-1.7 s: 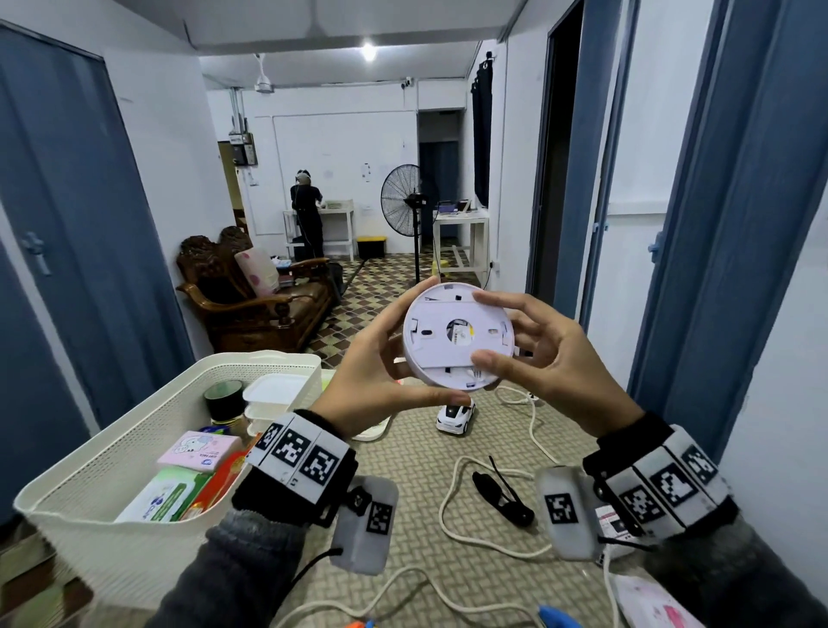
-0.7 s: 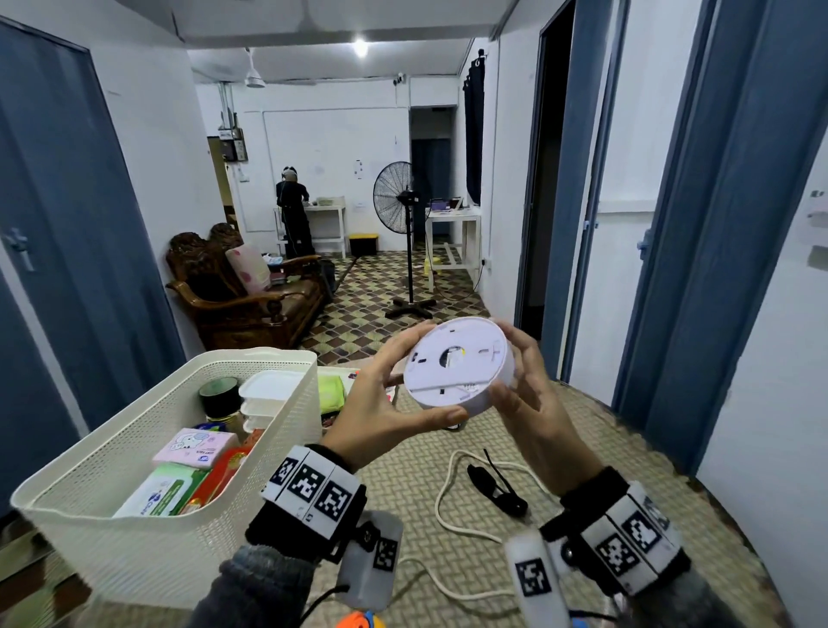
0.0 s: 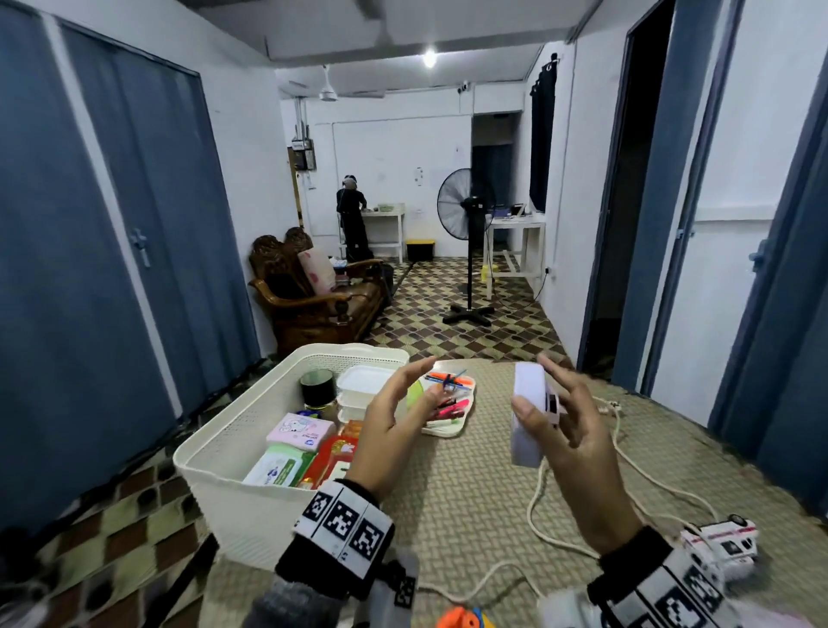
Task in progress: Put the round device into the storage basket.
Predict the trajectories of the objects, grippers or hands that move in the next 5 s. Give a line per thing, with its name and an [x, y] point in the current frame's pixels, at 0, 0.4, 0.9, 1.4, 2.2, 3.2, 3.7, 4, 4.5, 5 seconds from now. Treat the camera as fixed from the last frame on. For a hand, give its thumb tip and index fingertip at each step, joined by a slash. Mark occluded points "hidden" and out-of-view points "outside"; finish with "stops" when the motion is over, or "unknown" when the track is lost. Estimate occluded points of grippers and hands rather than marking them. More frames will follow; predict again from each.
round white smoke detector: [532, 413] [399, 462] [274, 545] [151, 454] [238, 374] [308, 352] [300, 347] [303, 357] stops
left hand: [438, 386]/[439, 361] [316, 440]/[323, 415] [133, 527]/[145, 498] [25, 474]/[41, 453] [173, 384]/[180, 370] [287, 340]/[297, 332] [325, 352]/[336, 342] [330, 352]/[337, 345] stops
right hand: [523, 410]/[536, 356] [387, 455]/[398, 409] [260, 519]/[285, 478] [116, 446]/[161, 418] [217, 374]/[251, 359] [298, 351]/[322, 343] [298, 346]/[320, 345] [295, 362]/[322, 357] [284, 378]/[309, 362] [300, 379]/[325, 360]

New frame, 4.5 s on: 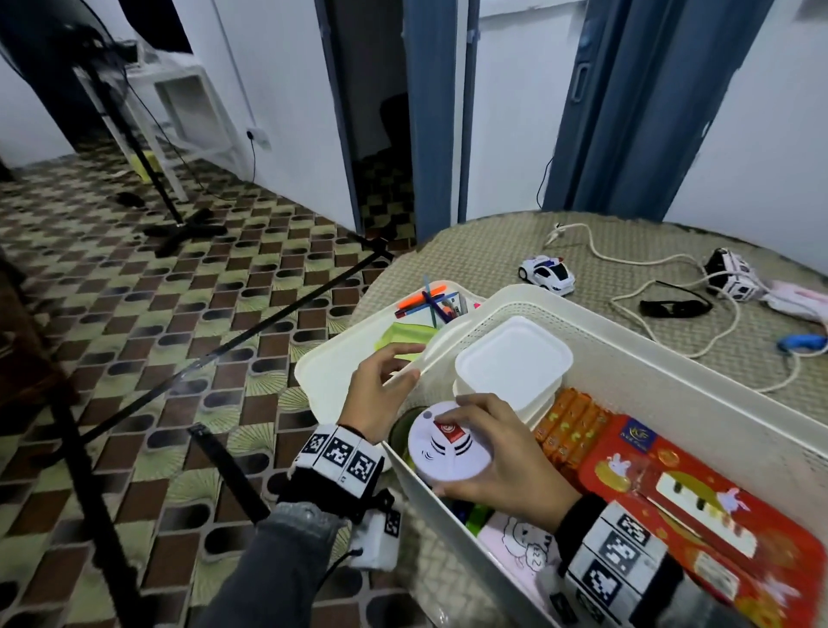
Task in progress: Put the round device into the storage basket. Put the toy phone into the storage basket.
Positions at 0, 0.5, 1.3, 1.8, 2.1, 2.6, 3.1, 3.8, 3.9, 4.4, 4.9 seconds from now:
left hand: [416, 371]/[425, 352] [412, 370]/[422, 348] [414, 368]/[421, 348] [430, 368]/[433, 349] [517, 376]/[525, 353] [750, 506]/[768, 474] outside outside outside outside outside
right hand: [433, 495]/[435, 422] [457, 463]/[456, 392] [485, 434]/[475, 401] [540, 412]/[515, 391] [648, 411]/[618, 381] outside outside outside outside outside outside

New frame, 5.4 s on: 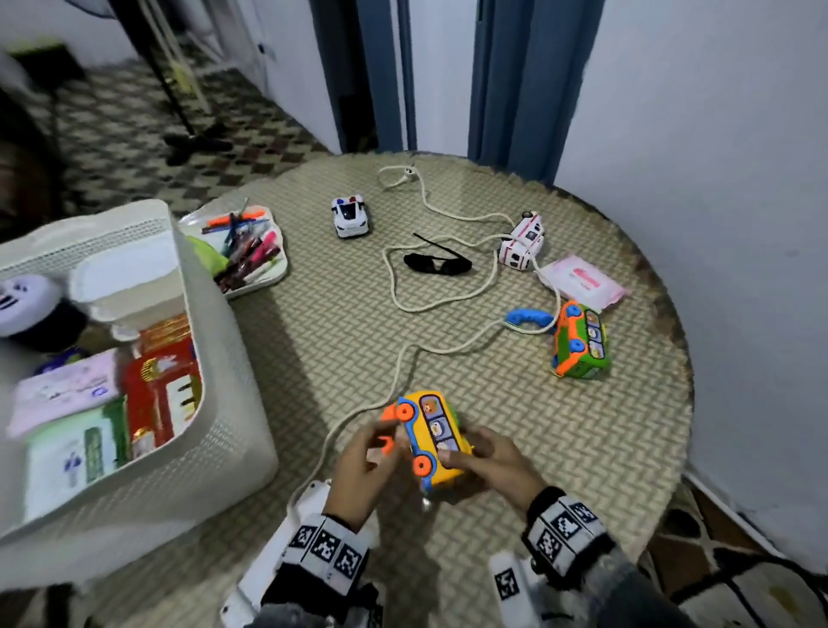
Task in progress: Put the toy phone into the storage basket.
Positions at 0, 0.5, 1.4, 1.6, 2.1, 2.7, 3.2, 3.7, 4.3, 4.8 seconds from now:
yellow toy phone bus with orange handset: [432, 439] [348, 455] [269, 242] [229, 149] [168, 47] [206, 45] [229, 83] [277, 115] [251, 182] [124, 266]
left hand: [411, 442]/[400, 420] [358, 468]/[329, 423] [278, 279]/[213, 186] [249, 188]/[154, 70] [194, 81]/outside [242, 111]/outside [263, 153]/outside [308, 182]/[228, 29] [274, 247]/[212, 121] [139, 324]/[76, 202]
right hand: [441, 458]/[443, 438] [400, 426]/[373, 418] [350, 160]/[316, 139] [310, 53]/[289, 21] outside outside outside outside [301, 70]/[275, 69] [167, 307]/[114, 197]

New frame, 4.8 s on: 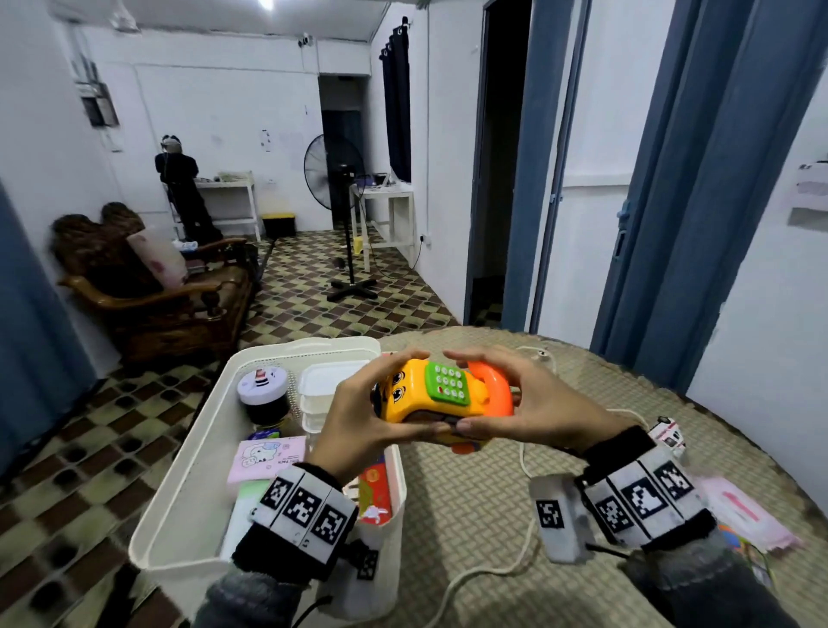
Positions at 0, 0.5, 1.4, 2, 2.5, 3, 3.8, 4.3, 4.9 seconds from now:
yellow toy phone bus with orange handset: [439, 394] [319, 397] [249, 458] [235, 446] [235, 444] [237, 444] [237, 444] hidden hidden
green toy phone bus with blue handset: [747, 554] [747, 554] [747, 554] [747, 554] [747, 554] [747, 554] [747, 554] [747, 554] [757, 573]
left hand: [445, 431]/[430, 354] [218, 443]/[202, 410] [176, 512]/[178, 442] [176, 512]/[177, 439] [177, 516]/[181, 439] [179, 498]/[178, 445] [563, 530]/[563, 492] outside outside/[743, 567]
right hand: [459, 425]/[445, 355] [317, 413]/[338, 370] [230, 451]/[266, 445] [236, 472]/[243, 430] [238, 460]/[247, 415] [243, 417]/[265, 389] [600, 513]/[591, 503] outside outside

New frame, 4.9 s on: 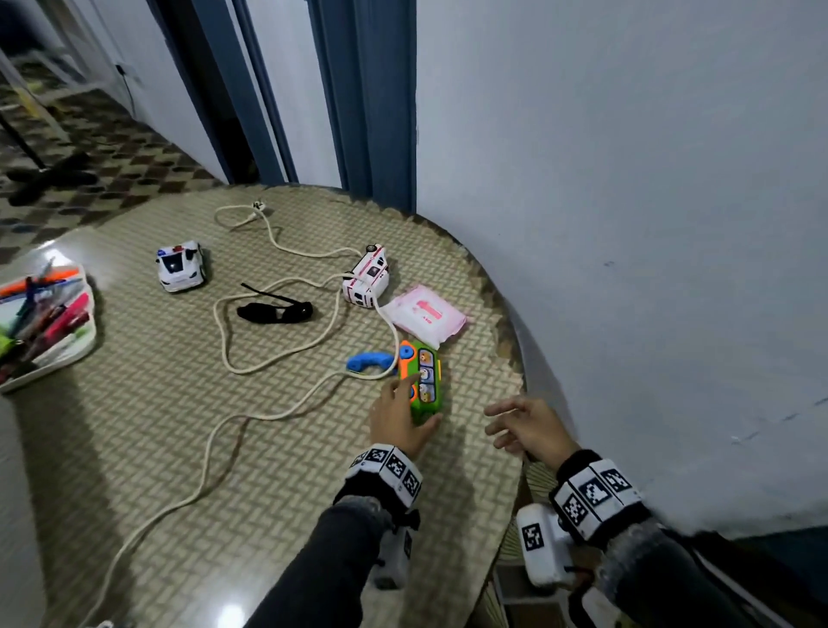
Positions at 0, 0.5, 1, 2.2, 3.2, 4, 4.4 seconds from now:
green toy phone bus with blue handset: [420, 377] [427, 376] [417, 415] [320, 416] [304, 380] [97, 277] outside
left hand: [440, 414]/[416, 374] [444, 411]/[420, 366] [418, 425]/[392, 369] [325, 430]/[291, 404] [312, 388]/[271, 361] [124, 307]/outside [44, 294]/outside
right hand: [503, 418]/[489, 418] [471, 366]/[465, 356] [434, 414]/[414, 356] [390, 356]/[385, 336] [378, 353]/[384, 352] [174, 190]/[159, 181] [74, 168]/[50, 152]

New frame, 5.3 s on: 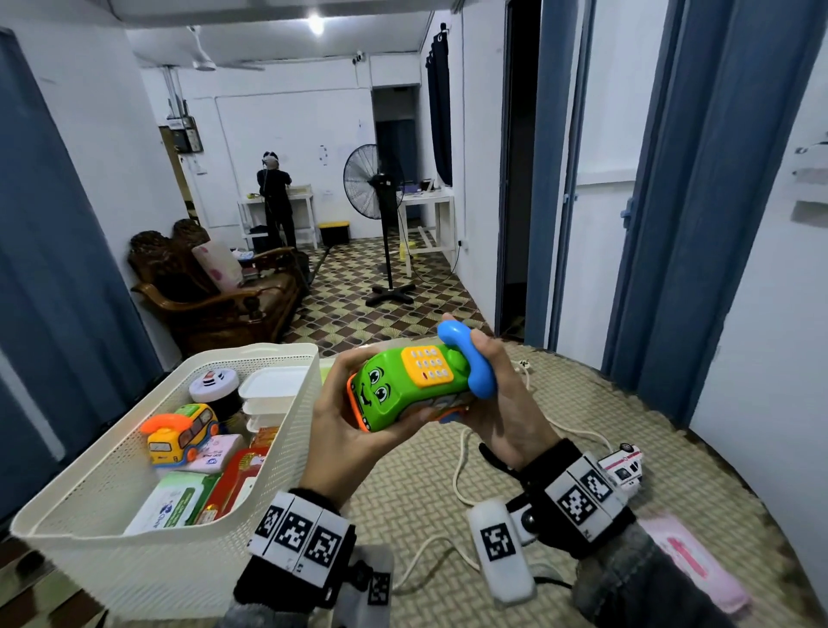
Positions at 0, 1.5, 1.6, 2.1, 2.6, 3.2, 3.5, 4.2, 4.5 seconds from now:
green toy phone bus with blue handset: [411, 383] [412, 447] [410, 455] [411, 480] [373, 559] outside [88, 588] [114, 441] [119, 466]
left hand: [433, 423]/[391, 363] [407, 476]/[388, 408] [408, 481]/[391, 413] [350, 467]/[349, 443] [285, 514]/[283, 487] [87, 611]/[92, 582] outside/[6, 540] [75, 495]/[96, 448] [78, 491]/[96, 447]
right hand: [470, 331]/[438, 327] [431, 453]/[419, 409] [429, 478]/[415, 421] [405, 505]/[421, 455] [355, 586]/[392, 519] outside [66, 583]/[124, 552] [94, 441]/[133, 419] [103, 460]/[139, 450]

